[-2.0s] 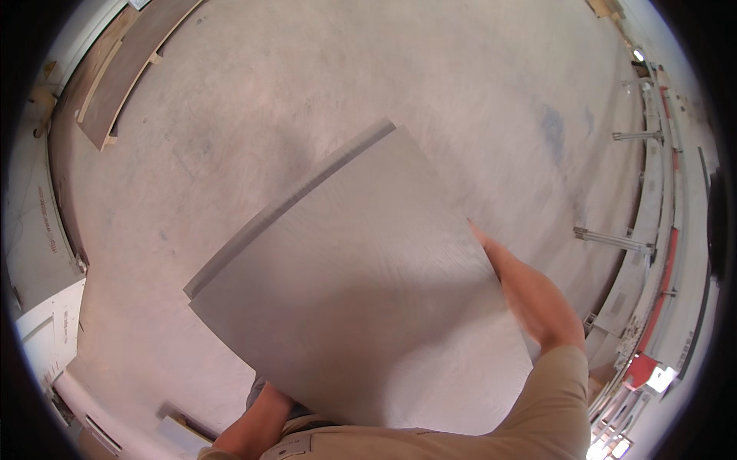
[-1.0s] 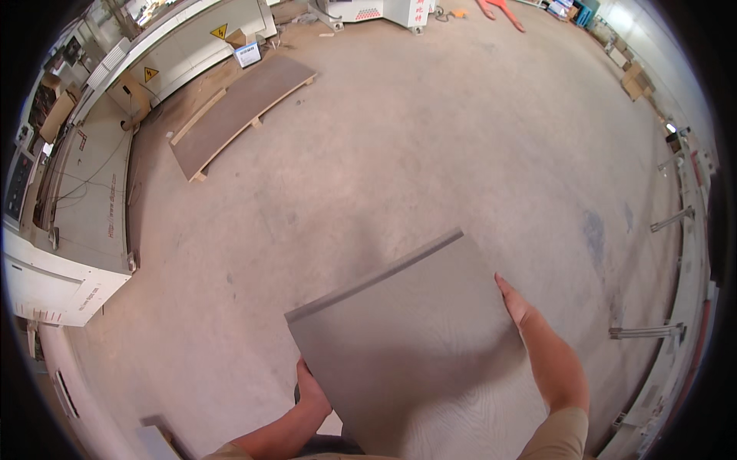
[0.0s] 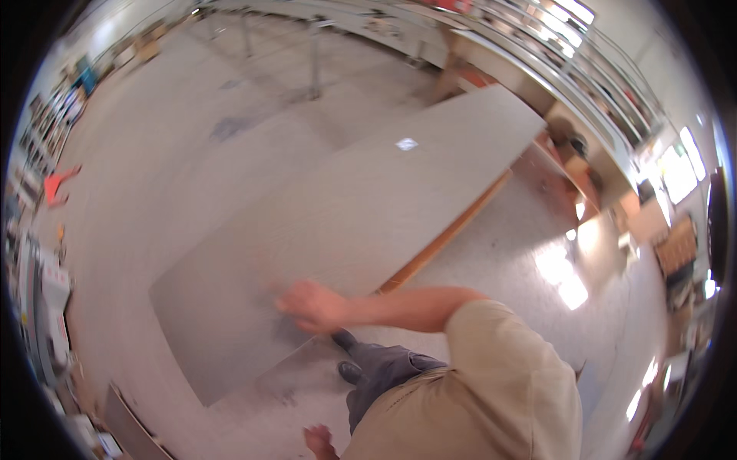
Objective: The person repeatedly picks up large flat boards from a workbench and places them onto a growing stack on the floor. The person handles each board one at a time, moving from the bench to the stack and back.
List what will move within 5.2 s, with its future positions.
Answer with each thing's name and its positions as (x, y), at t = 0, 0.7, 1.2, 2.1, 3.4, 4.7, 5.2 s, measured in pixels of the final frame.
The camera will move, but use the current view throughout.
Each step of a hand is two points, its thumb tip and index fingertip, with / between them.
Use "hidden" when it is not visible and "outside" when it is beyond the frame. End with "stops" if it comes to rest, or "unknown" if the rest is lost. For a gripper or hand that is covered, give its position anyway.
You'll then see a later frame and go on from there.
long grey-brown woodgrain board: (346, 213) (314, 189) stops
long grey-brown woodgrain board: hidden hidden hidden (566, 85) (550, 71) (534, 77) (531, 84)
left hand: (294, 406)/(304, 404) (411, 316)/(398, 320) (484, 275)/(478, 280) (539, 182)/(537, 186) (541, 94)/(538, 93) (534, 94)/(532, 97) (532, 105)/(529, 111)
right hand: (299, 322)/(279, 305) (525, 328)/(520, 317) (568, 294)/(565, 290) (577, 202)/(577, 196) (554, 101)/(555, 96) (539, 87)/(542, 81) (520, 81)/(521, 74)

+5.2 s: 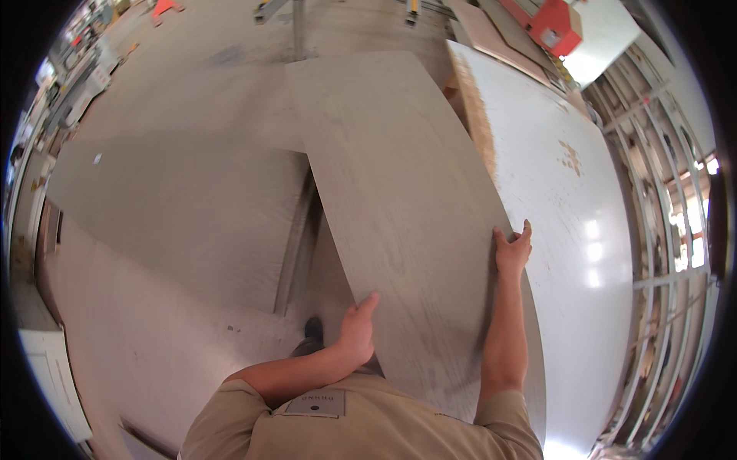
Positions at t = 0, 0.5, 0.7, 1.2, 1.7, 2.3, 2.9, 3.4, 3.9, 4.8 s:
long grey-brown woodgrain board: (420, 253) (308, 273) (279, 271) (269, 264) (328, 283) (319, 276) (194, 235) (170, 202) (171, 198) (152, 205)
long grey-brown woodgrain board: hidden hidden hidden (546, 104) (546, 104) (546, 104) (546, 104) (546, 104) (546, 104) (589, 230)
left hand: (373, 293)/(378, 297) (278, 315)/(296, 311) (245, 321)/(261, 316) (153, 275)/(163, 273) (172, 307)/(180, 299) (210, 317)/(219, 309) (174, 280)/(166, 280) (175, 231)/(158, 222) (160, 234)/(148, 223) (444, 209)/(443, 189)
right hand: (497, 232)/(527, 223) (377, 188)/(404, 156) (322, 182)/(338, 144) (427, 262)/(436, 233) (554, 309)/(569, 301) (566, 297)/(572, 295) (442, 236)/(448, 223) (352, 218)/(367, 192) (301, 255)/(329, 241) (560, 276)/(573, 273)

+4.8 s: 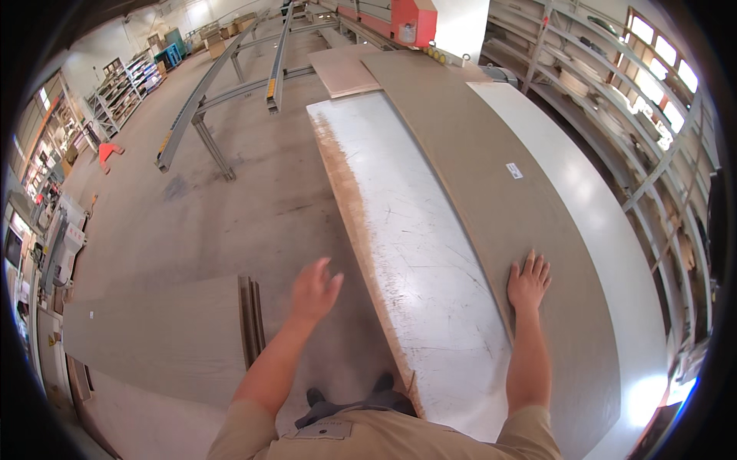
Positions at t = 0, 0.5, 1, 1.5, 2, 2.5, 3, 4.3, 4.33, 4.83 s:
long grey-brown woodgrain board: (512, 207) (524, 243) (520, 260) (435, 295) (360, 327) (259, 339) (205, 367) (239, 344) (237, 348) (186, 336)
left hand: (338, 277)/(327, 261) (393, 251)/(381, 233) (381, 248)/(364, 229) (375, 302)/(381, 300) (312, 346)/(319, 340) (244, 378)/(254, 375) (205, 409)/(215, 407) (194, 405)/(184, 411) (193, 406)/(184, 413) (167, 385)/(156, 390)
right hand: (517, 266)/(534, 253) (560, 399)/(576, 387) (569, 257)/(585, 253) (505, 276)/(531, 265) (450, 290)/(481, 271) (337, 280)/(352, 251) (225, 298)/(225, 271) (546, 256)/(551, 248) (546, 254)/(552, 243) (475, 259)/(483, 240)

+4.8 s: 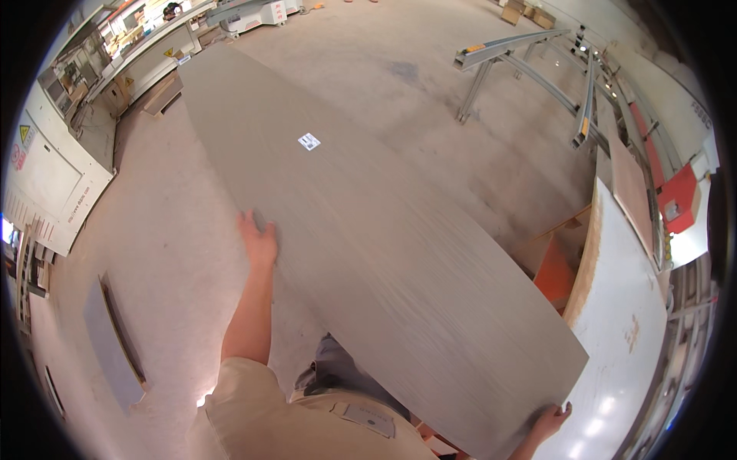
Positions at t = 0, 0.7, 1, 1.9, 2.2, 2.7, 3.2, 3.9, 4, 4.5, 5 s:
long grey-brown woodgrain board: (363, 230) (262, 142) (253, 132) (295, 154) (401, 224) stops
left hand: (267, 223)/(247, 211) (236, 162)/(226, 154) (236, 156)/(227, 149) (306, 161)/(299, 148) (368, 201)/(367, 184) (368, 201)/(368, 187) (359, 194)/(359, 181) (356, 172)/(355, 166) (356, 176)/(355, 171) (356, 175)/(354, 166) (391, 184)/(388, 177)
right hand: (557, 408)/(569, 403) (435, 319)/(436, 323) (427, 304)/(430, 311) (469, 359)/(495, 344) (511, 403)/(532, 401) (507, 399)/(528, 397) (479, 394)/(504, 379) (475, 390)/(501, 378) (474, 390)/(501, 377) (473, 386)/(499, 374) (472, 383)/(495, 372)

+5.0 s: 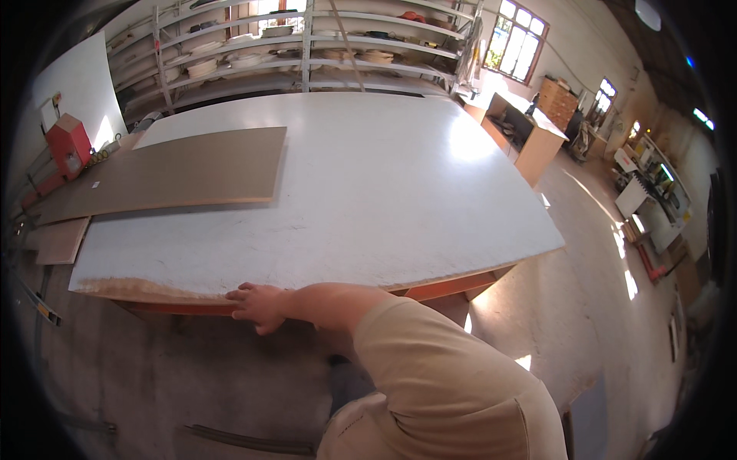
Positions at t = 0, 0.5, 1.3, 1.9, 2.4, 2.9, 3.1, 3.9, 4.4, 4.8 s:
long grey-brown woodgrain board: (150, 175) (150, 175) (150, 175) (235, 154) (290, 179) (249, 178) (233, 214) (199, 384) outside outside
left hand: outside (175, 443)/(176, 443) (188, 247)/(175, 252) (201, 262)/(182, 267) (205, 262)/(183, 268) (195, 269)/(174, 276) (224, 280)/(222, 291) (265, 375)/(268, 368) (302, 443)/(301, 432) outside
right hand: (260, 327)/(239, 314) (271, 327)/(250, 319) (218, 201)/(208, 187) (325, 184)/(321, 163) (423, 168)/(425, 154) (289, 144)/(294, 131) (282, 166)/(283, 149) (241, 240)/(234, 220) (196, 320)/(180, 305) (193, 417)/(168, 407)

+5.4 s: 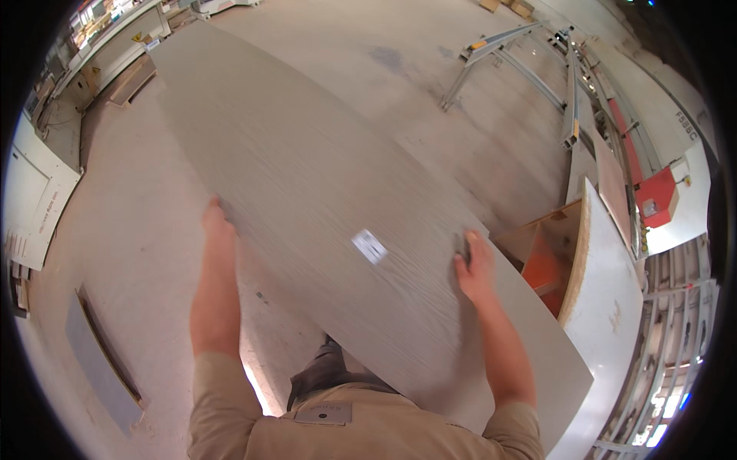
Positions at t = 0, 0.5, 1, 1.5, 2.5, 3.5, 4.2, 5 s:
long grey-brown woodgrain board: (351, 224) (368, 261) (370, 251) (329, 188) (298, 145) (307, 142) (319, 165) (318, 174)
left hand: (214, 192)/(219, 196) (267, 262)/(261, 261) (282, 261)/(259, 256) (273, 213)/(256, 198) (253, 155)/(247, 143) (368, 216)/(357, 195) (344, 221)/(335, 198) (295, 234)/(272, 224)
right hand: (462, 259)/(471, 234) (564, 398)/(569, 397) (564, 380)/(573, 377) (480, 331)/(499, 315) (452, 277)/(463, 273) (464, 252)/(460, 249) (409, 360)/(419, 346) (528, 358)/(540, 344)

